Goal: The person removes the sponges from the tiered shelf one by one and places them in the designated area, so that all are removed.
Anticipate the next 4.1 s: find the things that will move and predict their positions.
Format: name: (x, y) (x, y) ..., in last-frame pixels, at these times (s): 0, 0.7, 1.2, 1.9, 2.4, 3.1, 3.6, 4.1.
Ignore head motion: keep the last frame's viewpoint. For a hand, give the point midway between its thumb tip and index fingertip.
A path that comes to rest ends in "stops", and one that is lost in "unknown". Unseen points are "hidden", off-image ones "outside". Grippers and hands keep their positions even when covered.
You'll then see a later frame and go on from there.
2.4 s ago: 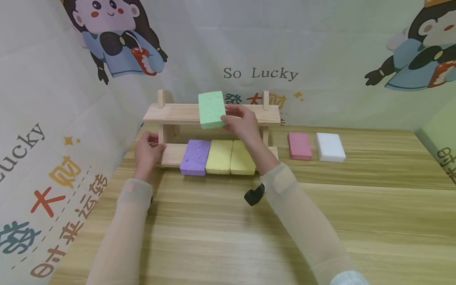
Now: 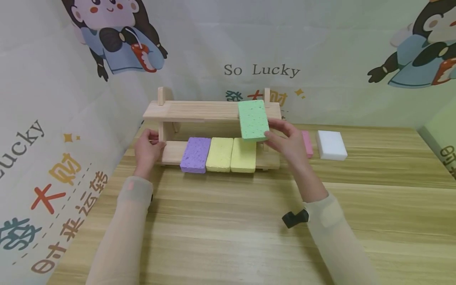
green sponge: (254, 120) (268, 119) (283, 121) (306, 124) (329, 121) (356, 124) (371, 129) (373, 133)
right hand: (258, 128) (273, 127) (285, 129) (307, 133) (327, 131) (353, 135) (366, 140) (368, 142)

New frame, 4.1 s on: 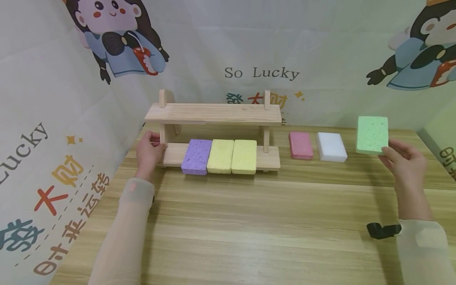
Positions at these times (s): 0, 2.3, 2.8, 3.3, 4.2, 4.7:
green sponge: (372, 135) hidden hidden (364, 149) (360, 146) (360, 146)

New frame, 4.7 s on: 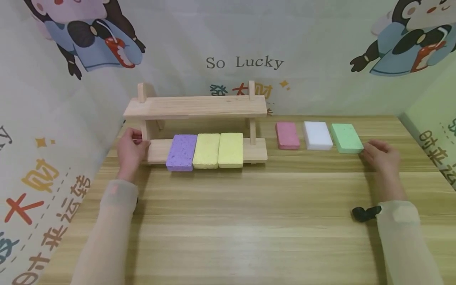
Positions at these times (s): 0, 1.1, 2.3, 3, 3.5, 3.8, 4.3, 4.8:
right hand: (349, 142) (324, 133) (277, 138) (256, 146) (245, 149) (240, 152) (235, 152) (235, 152)

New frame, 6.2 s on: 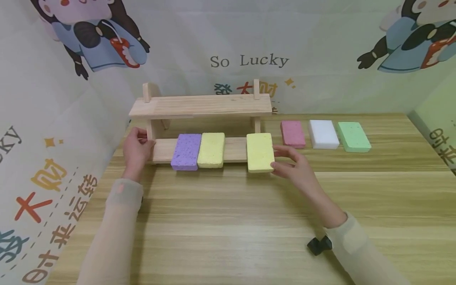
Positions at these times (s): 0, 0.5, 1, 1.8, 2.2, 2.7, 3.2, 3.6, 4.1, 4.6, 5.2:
yellow sponge: (260, 152) (271, 152) (282, 153) (294, 158) (297, 160) (298, 164) stops
right hand: (264, 154) (274, 155) (285, 156) (295, 159) (297, 161) (298, 164) (299, 164) (299, 164) (301, 163) (299, 156) (283, 152)

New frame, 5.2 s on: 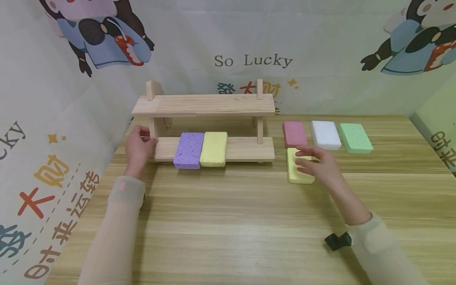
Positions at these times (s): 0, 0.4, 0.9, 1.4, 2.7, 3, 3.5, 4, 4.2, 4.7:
yellow sponge: (214, 149) (214, 149) (214, 149) (214, 149) (213, 149) (214, 150) (222, 150) (236, 151) (244, 150) (264, 149)
right hand: (286, 153) (275, 152) (260, 153) (241, 153) (218, 151) (220, 152) (228, 154) (243, 155) (250, 155) (269, 155)

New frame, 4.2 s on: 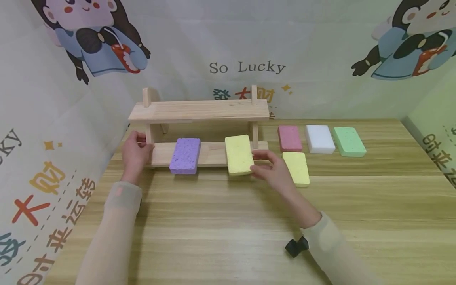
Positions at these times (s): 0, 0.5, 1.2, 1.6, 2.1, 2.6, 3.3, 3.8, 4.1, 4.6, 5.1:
yellow sponge: (239, 154) (259, 153) (290, 154) (309, 157) (323, 164) (325, 170) stops
right hand: (245, 159) (264, 158) (291, 159) (307, 163) (321, 169) (324, 172) (327, 163) (300, 155) (274, 155) (237, 160) (210, 162)

